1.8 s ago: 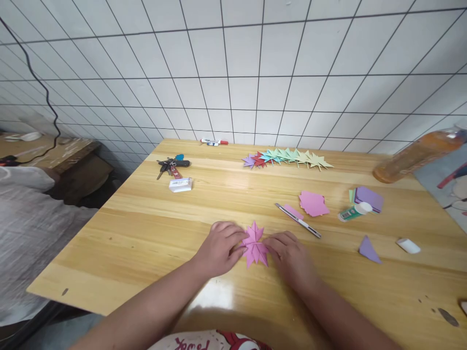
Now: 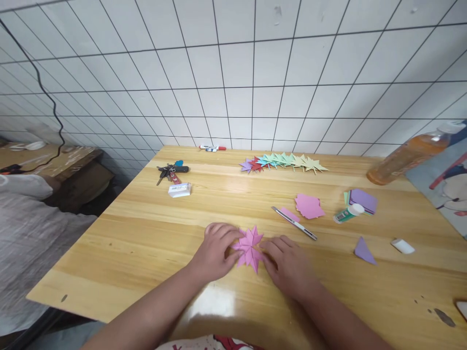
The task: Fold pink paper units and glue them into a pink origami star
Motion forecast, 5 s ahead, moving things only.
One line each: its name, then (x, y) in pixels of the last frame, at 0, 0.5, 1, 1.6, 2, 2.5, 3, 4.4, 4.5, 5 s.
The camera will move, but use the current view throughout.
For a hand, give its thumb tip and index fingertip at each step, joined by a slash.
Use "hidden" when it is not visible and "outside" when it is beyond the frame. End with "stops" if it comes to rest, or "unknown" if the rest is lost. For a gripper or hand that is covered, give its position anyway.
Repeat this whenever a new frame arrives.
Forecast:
left hand: (242, 251)/(246, 239) (246, 255)/(250, 234) (244, 253)/(250, 234) (244, 252)/(250, 245) (244, 253)/(250, 246) (244, 253)/(252, 242) (243, 252)/(250, 249) (244, 278)/(248, 241) (244, 270)/(249, 239) (239, 253)/(243, 232)
right hand: (265, 255)/(260, 252) (264, 250)/(264, 253) (260, 253)/(255, 255) (261, 254)/(259, 254) (262, 253)/(258, 252) (262, 257)/(256, 254) (263, 258)/(256, 256) (308, 228)/(303, 224) (310, 229)/(304, 226) (297, 216)/(297, 220)

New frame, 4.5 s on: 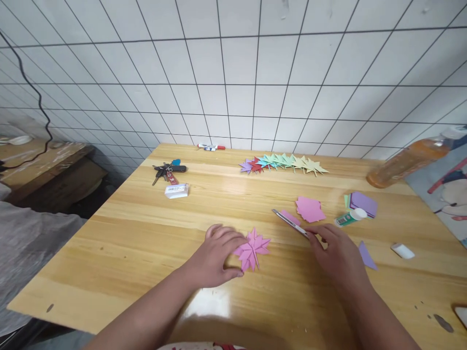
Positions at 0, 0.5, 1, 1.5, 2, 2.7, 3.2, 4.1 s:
small pink paper strip: (290, 217) (288, 219) (246, 249) (251, 246) (251, 243) (227, 220) (230, 226) (238, 232)
left hand: (244, 277)/(249, 243) (239, 259)/(244, 237) (247, 263)/(249, 241) (243, 245)/(242, 252) (244, 245)/(240, 251) (218, 227)/(219, 235) (223, 230)/(225, 240) (229, 233)/(230, 246)
right hand: (311, 233)/(306, 230) (298, 220)/(298, 223) (264, 251)/(263, 259) (258, 241)/(256, 241) (262, 242)/(256, 237) (266, 248)/(268, 253) (265, 249)/(264, 253) (267, 253)/(272, 261)

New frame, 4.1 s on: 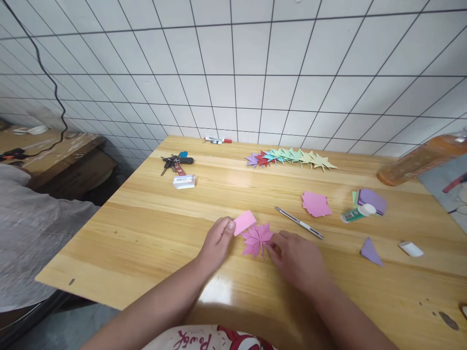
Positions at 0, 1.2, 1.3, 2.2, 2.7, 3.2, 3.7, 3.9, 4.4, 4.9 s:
small pink paper strip: (244, 222) (257, 226) (257, 224) (257, 234) (257, 234) (257, 233) (260, 232) (261, 231) (261, 231) (265, 235)
left hand: (235, 223)/(235, 235) (249, 225)/(250, 233) (247, 224)/(250, 230) (251, 229)/(248, 234) (254, 235)/(255, 235) (258, 258)/(261, 239) (261, 257)/(263, 239) (262, 257)/(263, 239) (261, 253)/(263, 239) (264, 258)/(269, 240)
right hand: (271, 244)/(275, 251) (270, 249)/(263, 249) (271, 247)/(264, 246) (269, 235)/(264, 239) (266, 237)/(261, 239) (267, 237)/(263, 242) (270, 251)/(262, 240) (272, 256)/(261, 240) (279, 250)/(265, 245) (286, 235)/(272, 228)

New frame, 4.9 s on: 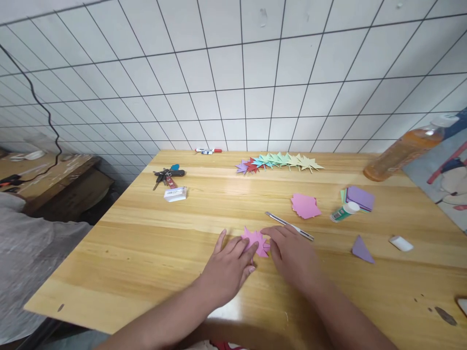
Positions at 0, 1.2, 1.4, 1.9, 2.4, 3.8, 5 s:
pink origami star: (255, 244) (254, 244) (253, 244) (245, 241) (242, 235) (256, 220) (249, 239)
thin pink paper stem: hidden (261, 254) (263, 251) (251, 262) (245, 253) (257, 231) (254, 240)
left hand: (255, 267)/(260, 247) (223, 226)/(230, 219) (222, 225)/(229, 220) (214, 237)/(249, 228) (242, 245)/(244, 228) (226, 234)/(233, 220) (249, 239)/(257, 232)
right hand: (275, 241)/(262, 234) (269, 261)/(265, 260) (276, 256)/(271, 257) (254, 268)/(252, 263) (245, 259)/(252, 261) (257, 236)/(254, 239) (257, 245)/(255, 248)

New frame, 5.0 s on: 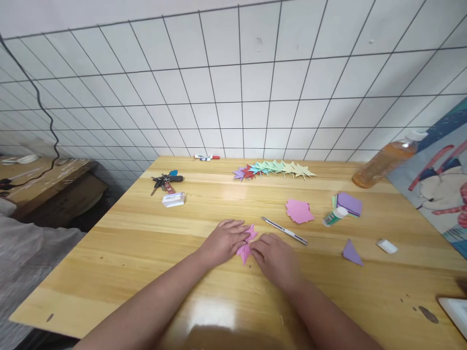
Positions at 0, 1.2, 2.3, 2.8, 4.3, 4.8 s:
pink origami star: (246, 243) (247, 243) (244, 241) (248, 231) (238, 230) (241, 229)
left hand: (246, 243)/(254, 237) (243, 246)/(253, 239) (239, 249)/(243, 224) (215, 225)/(220, 213) (237, 236)/(233, 221) (232, 234)/(230, 216)
right hand: (254, 249)/(252, 252) (262, 244)/(258, 244) (258, 243)/(258, 248) (259, 238)/(258, 241) (250, 243)/(248, 246) (250, 241)/(246, 243)

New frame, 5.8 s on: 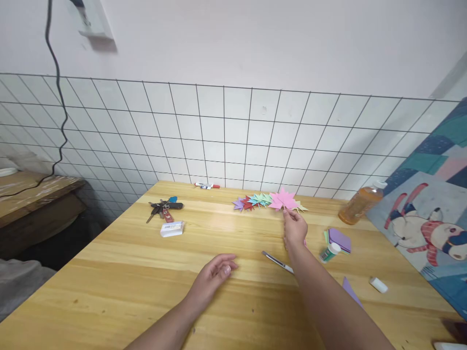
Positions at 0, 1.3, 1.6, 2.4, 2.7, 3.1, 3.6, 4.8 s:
pink origami star: (283, 200) (306, 200) (304, 206) (304, 210) stops
thin pink paper stem: (285, 209) (308, 209) (306, 213) hidden hidden hidden hidden hidden
pink paper sheet: (294, 246) (294, 246) (294, 246) (293, 244) (293, 244) (292, 241) (291, 241) (248, 287)
left hand: (230, 267)/(235, 258) (234, 269)/(238, 263) (234, 269)/(238, 262) (234, 269)/(238, 264) (232, 265)/(237, 262) (236, 270)/(238, 264) (257, 296)/(264, 303) (252, 286)/(251, 298)
right hand: (284, 209)/(286, 211) (306, 209)/(307, 210) (304, 212)/(306, 214) (278, 225)/(277, 224) (298, 253)/(297, 246) (300, 256)/(296, 253) (301, 257)/(298, 262) (269, 292)/(258, 294)

